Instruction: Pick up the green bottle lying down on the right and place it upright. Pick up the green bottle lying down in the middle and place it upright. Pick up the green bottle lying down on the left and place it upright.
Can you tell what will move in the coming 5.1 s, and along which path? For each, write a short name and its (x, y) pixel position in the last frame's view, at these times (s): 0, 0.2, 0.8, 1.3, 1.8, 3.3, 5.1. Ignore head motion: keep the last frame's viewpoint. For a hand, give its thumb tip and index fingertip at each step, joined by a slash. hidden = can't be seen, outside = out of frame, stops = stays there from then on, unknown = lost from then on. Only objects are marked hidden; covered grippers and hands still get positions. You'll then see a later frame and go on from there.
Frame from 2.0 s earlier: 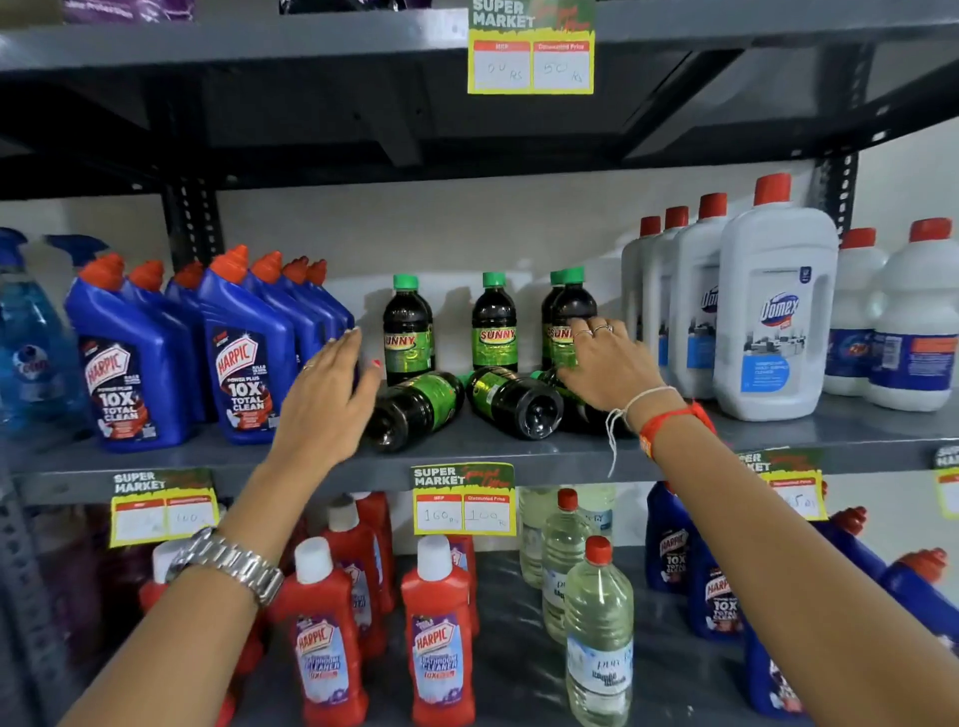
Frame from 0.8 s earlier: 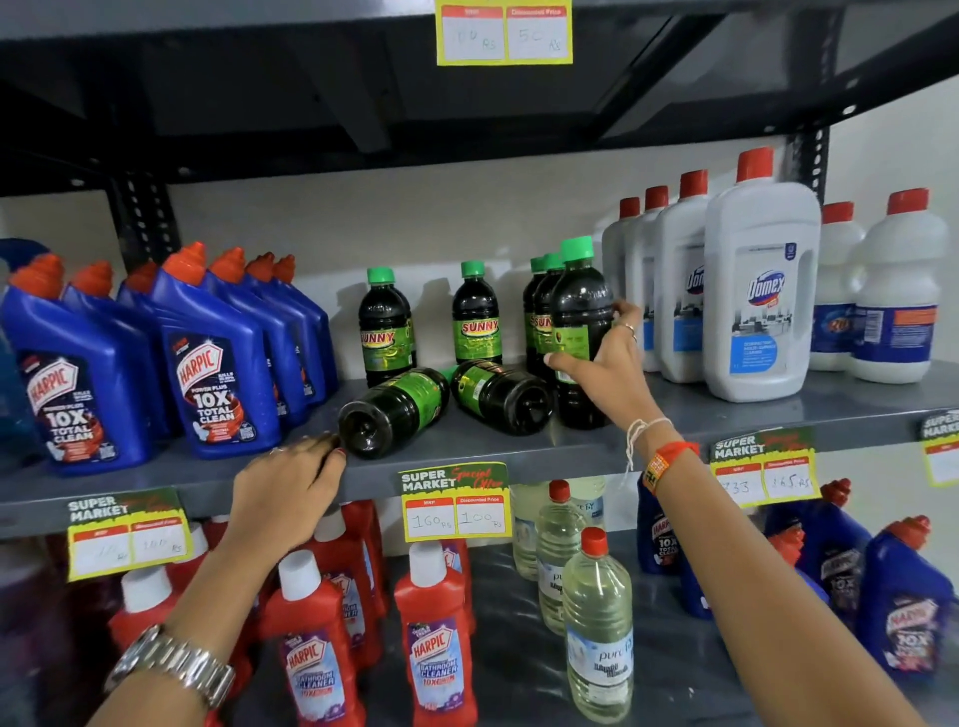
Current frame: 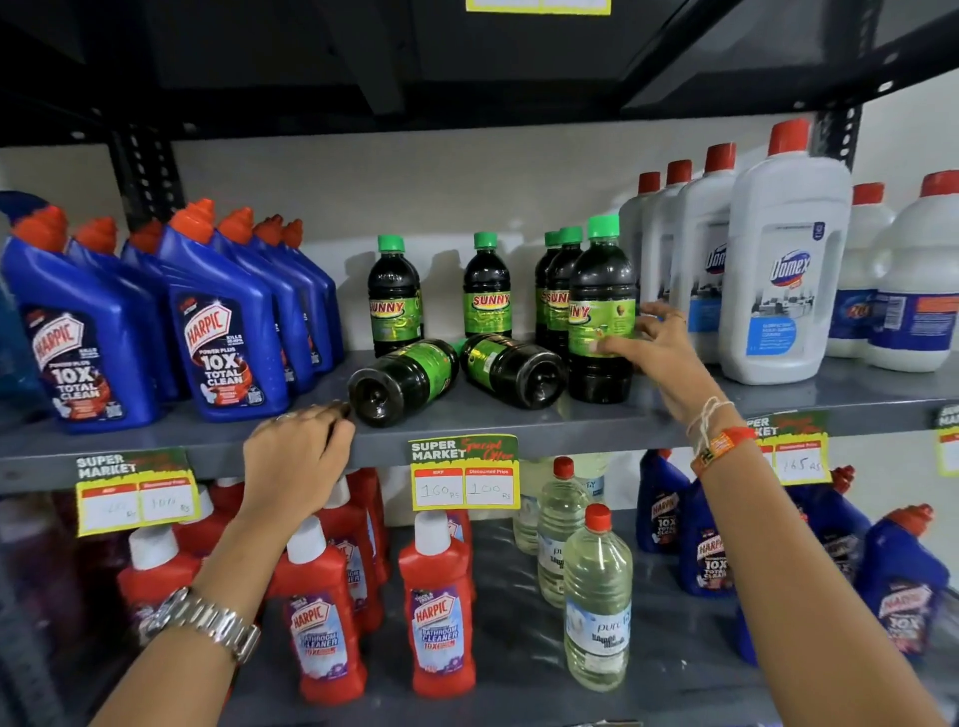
dark Sunny bottle with green cap and label: (511, 370) (511, 370) (511, 370) (511, 370) (508, 374) (490, 320) (490, 315)
left hand: (340, 418)/(337, 435) (341, 418)/(338, 430) (340, 421)/(336, 433) (344, 418)/(341, 425) (345, 416)/(343, 411) (343, 420)/(338, 423) (342, 427)/(332, 431)
right hand: (588, 348)/(634, 311) (587, 340)/(625, 314) (574, 352)/(633, 314) (589, 297)/(642, 255) (471, 377)/(497, 348) (468, 355)/(519, 311) (373, 347)/(411, 331)

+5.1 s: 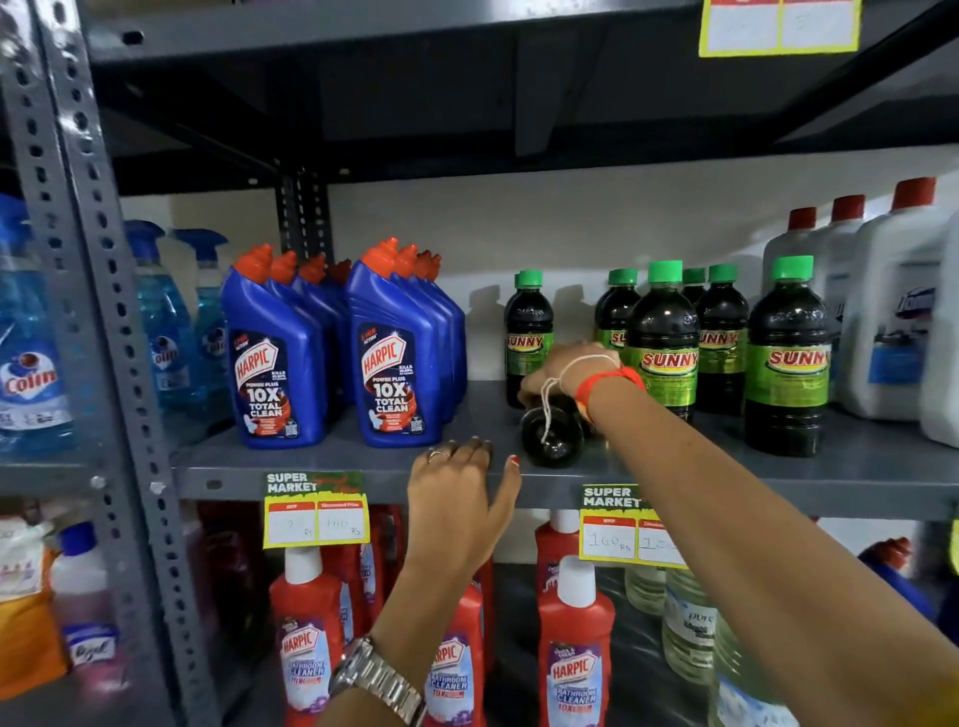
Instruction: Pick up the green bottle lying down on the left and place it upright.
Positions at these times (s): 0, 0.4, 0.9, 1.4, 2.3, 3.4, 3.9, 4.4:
dark Sunny bottle with green cap and label: (556, 420) (554, 339) (545, 363) stops
left hand: (511, 463)/(489, 465) (511, 465)/(490, 469) (511, 462)/(491, 464) (511, 462)/(491, 462) (512, 462)/(492, 460) (556, 427)/(527, 389) (548, 428)/(527, 389) (563, 461)/(488, 421)
right hand: (528, 382)/(559, 367) (523, 349)/(562, 274) (521, 383)/(568, 307) (535, 396)/(567, 356) (514, 403)/(560, 371) (644, 427)/(686, 378) (638, 426)/(672, 379) (744, 419)/(811, 380)

